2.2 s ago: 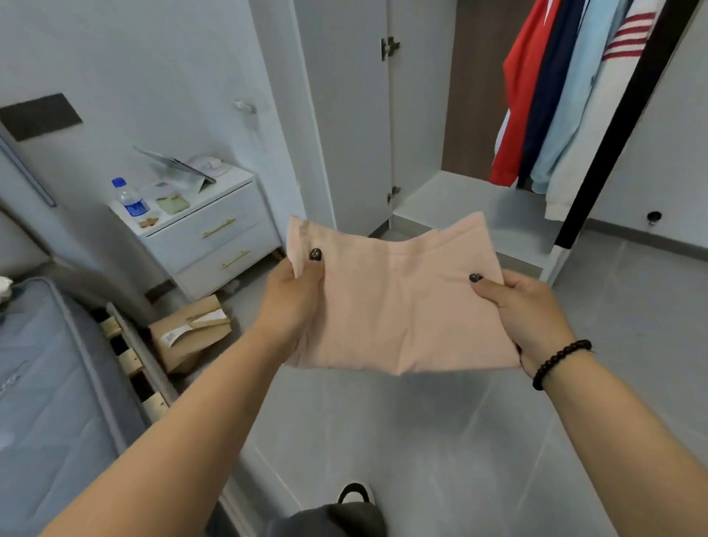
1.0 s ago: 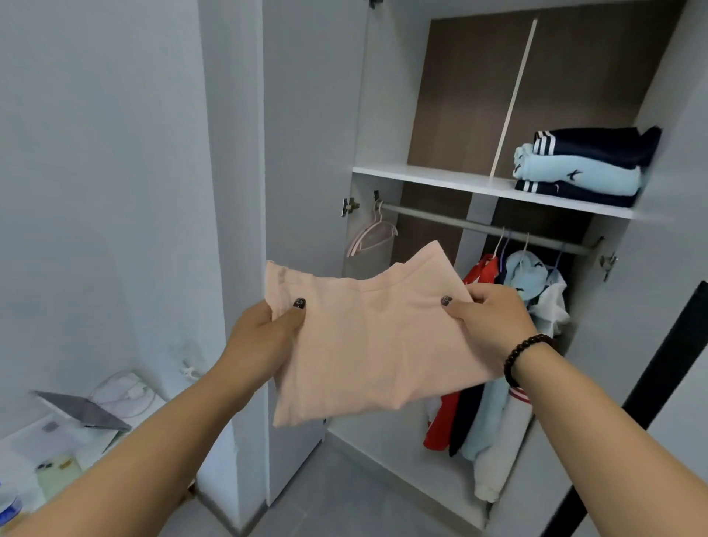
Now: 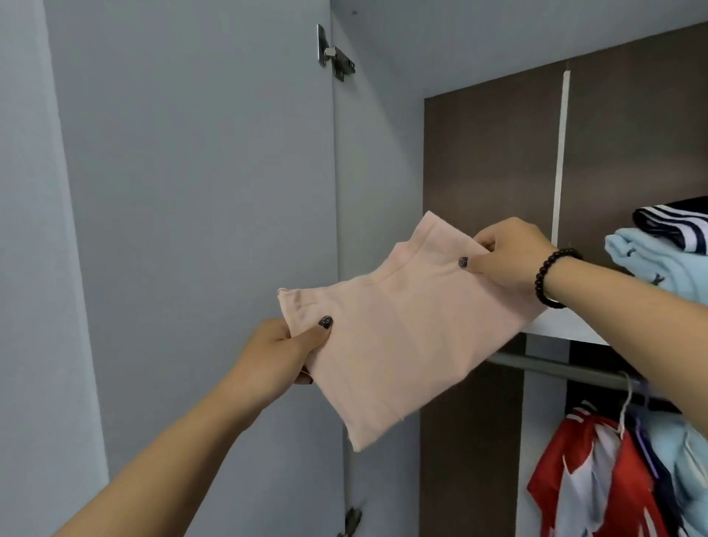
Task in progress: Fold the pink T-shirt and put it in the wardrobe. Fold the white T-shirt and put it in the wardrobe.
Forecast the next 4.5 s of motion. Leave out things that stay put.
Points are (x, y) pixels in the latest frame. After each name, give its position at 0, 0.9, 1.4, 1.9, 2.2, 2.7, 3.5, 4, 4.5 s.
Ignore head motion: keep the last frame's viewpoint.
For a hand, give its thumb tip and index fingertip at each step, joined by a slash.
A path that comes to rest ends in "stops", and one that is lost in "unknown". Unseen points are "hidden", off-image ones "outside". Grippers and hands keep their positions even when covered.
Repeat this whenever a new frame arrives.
pink T-shirt: (404, 330) (415, 292) (423, 287) (415, 285) (383, 280) hidden hidden hidden hidden
left hand: (325, 324)/(333, 344) (384, 278)/(368, 282) (425, 288)/(410, 271) (406, 293)/(390, 277) (363, 323)/(341, 296) outside unknown
right hand: (461, 257)/(468, 268) (425, 266)/(433, 266) unknown

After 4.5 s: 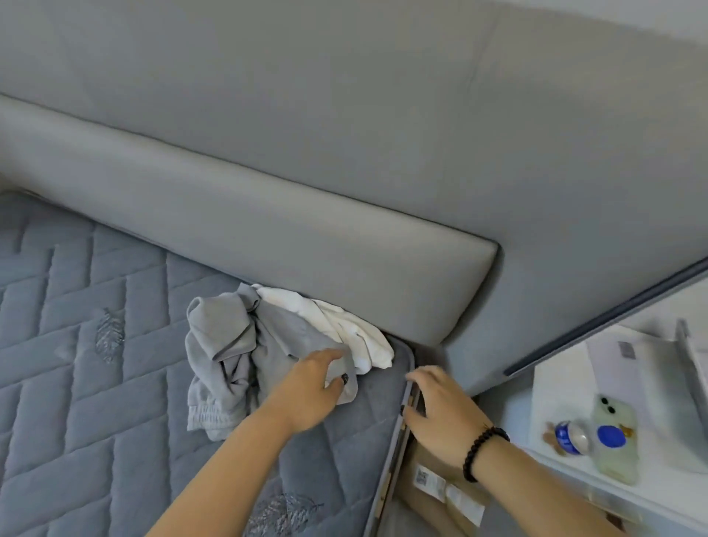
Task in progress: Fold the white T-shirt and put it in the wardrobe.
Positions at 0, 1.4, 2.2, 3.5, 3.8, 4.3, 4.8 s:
white T-shirt: (337, 327) outside outside hidden hidden outside outside
crumpled grey garment: (246, 360) (234, 425) stops
left hand: (340, 374)/(343, 345) outside/(273, 484) outside unknown
right hand: (401, 399)/(404, 371) outside outside unknown

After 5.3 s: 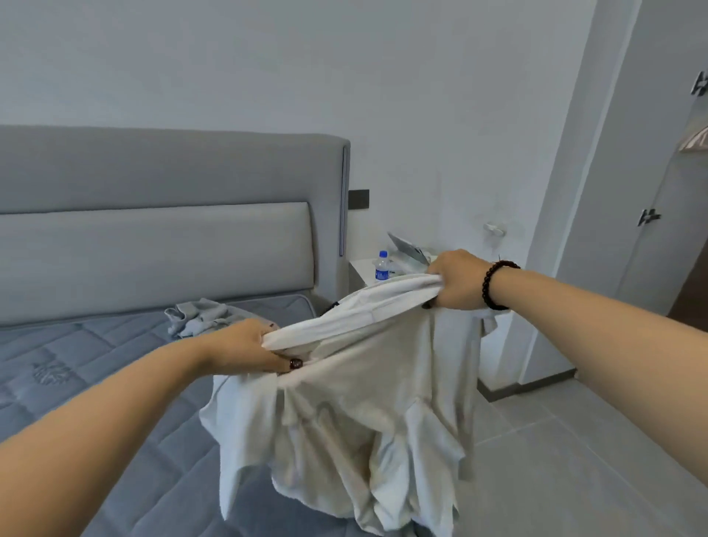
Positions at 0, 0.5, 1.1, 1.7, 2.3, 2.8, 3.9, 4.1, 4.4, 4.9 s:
white T-shirt: (354, 404) (294, 268) outside outside (319, 523) (311, 511) (256, 497) (212, 493) (138, 457) (166, 357)
left hand: (298, 369)/(290, 360) (200, 205)/(178, 211) outside outside (323, 455)/(333, 443) (313, 404)/(320, 388) (241, 262)/(233, 283) (103, 189)/(103, 216) outside outside
right hand: (428, 300)/(440, 299) (372, 157)/(361, 154) (366, 534)/(366, 534) outside (382, 500)/(373, 491) (348, 491)/(349, 464) (316, 465)/(301, 461) (305, 491)/(304, 470) (321, 414)/(339, 411) (419, 174)/(389, 134)

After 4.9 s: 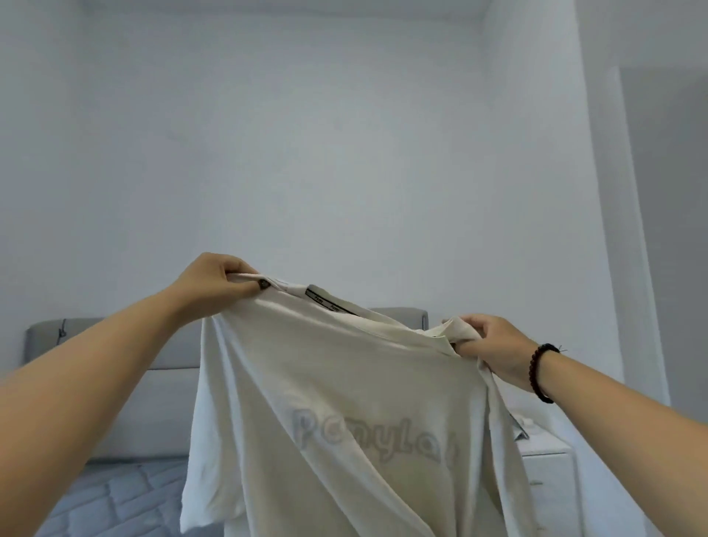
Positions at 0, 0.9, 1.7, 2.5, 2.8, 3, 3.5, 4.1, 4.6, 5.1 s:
white T-shirt: (354, 426) (327, 406) (283, 426) (230, 490) outside outside outside outside outside outside
left hand: (264, 285)/(262, 288) (184, 207)/(173, 241) (147, 178)/(97, 224) (63, 272)/(1, 315) (161, 427)/(132, 443) outside (243, 495)/(225, 490) outside outside outside
right hand: (455, 351)/(440, 334) (453, 195)/(434, 259) (447, 201)/(472, 214) (425, 277)/(417, 301) (370, 431)/(368, 442) (367, 519)/(367, 515) (344, 473)/(348, 465) outside outside outside

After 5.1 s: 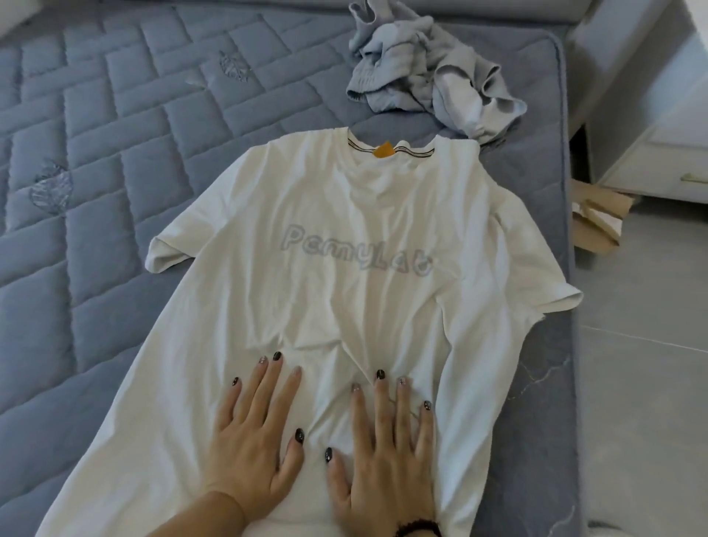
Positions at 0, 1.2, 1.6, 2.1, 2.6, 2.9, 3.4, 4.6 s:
white T-shirt: (337, 327) (278, 463) (265, 527) outside outside outside outside (335, 338)
left hand: (297, 435)/(294, 372) outside/(47, 532) outside outside outside outside outside (458, 291)/(437, 253)
right hand: (333, 458)/(361, 392) outside outside outside outside outside outside (516, 506)/(509, 483)

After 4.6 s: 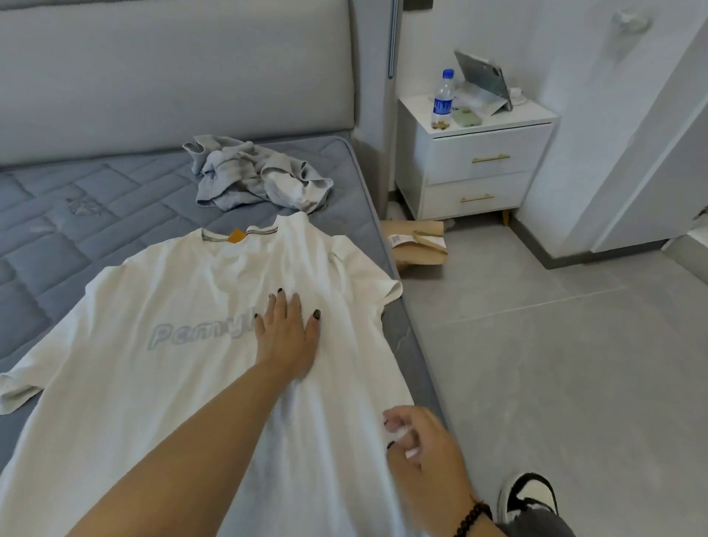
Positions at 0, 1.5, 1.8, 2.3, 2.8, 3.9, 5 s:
white T-shirt: (216, 382) (255, 335) (259, 336) (261, 335) (259, 339) (244, 346) (226, 373)
left hand: (314, 311)/(293, 292) (327, 298)/(307, 274) (327, 298)/(306, 275) (327, 299)/(307, 275) (330, 299)/(307, 275) (295, 301)/(268, 277) (120, 375)/(68, 365)
right hand: (395, 446)/(377, 424) (413, 271)/(406, 285) (426, 288)/(422, 287) (419, 277)/(416, 279) (410, 312)/(402, 315) (349, 334)/(346, 334) (171, 352)/(173, 310)

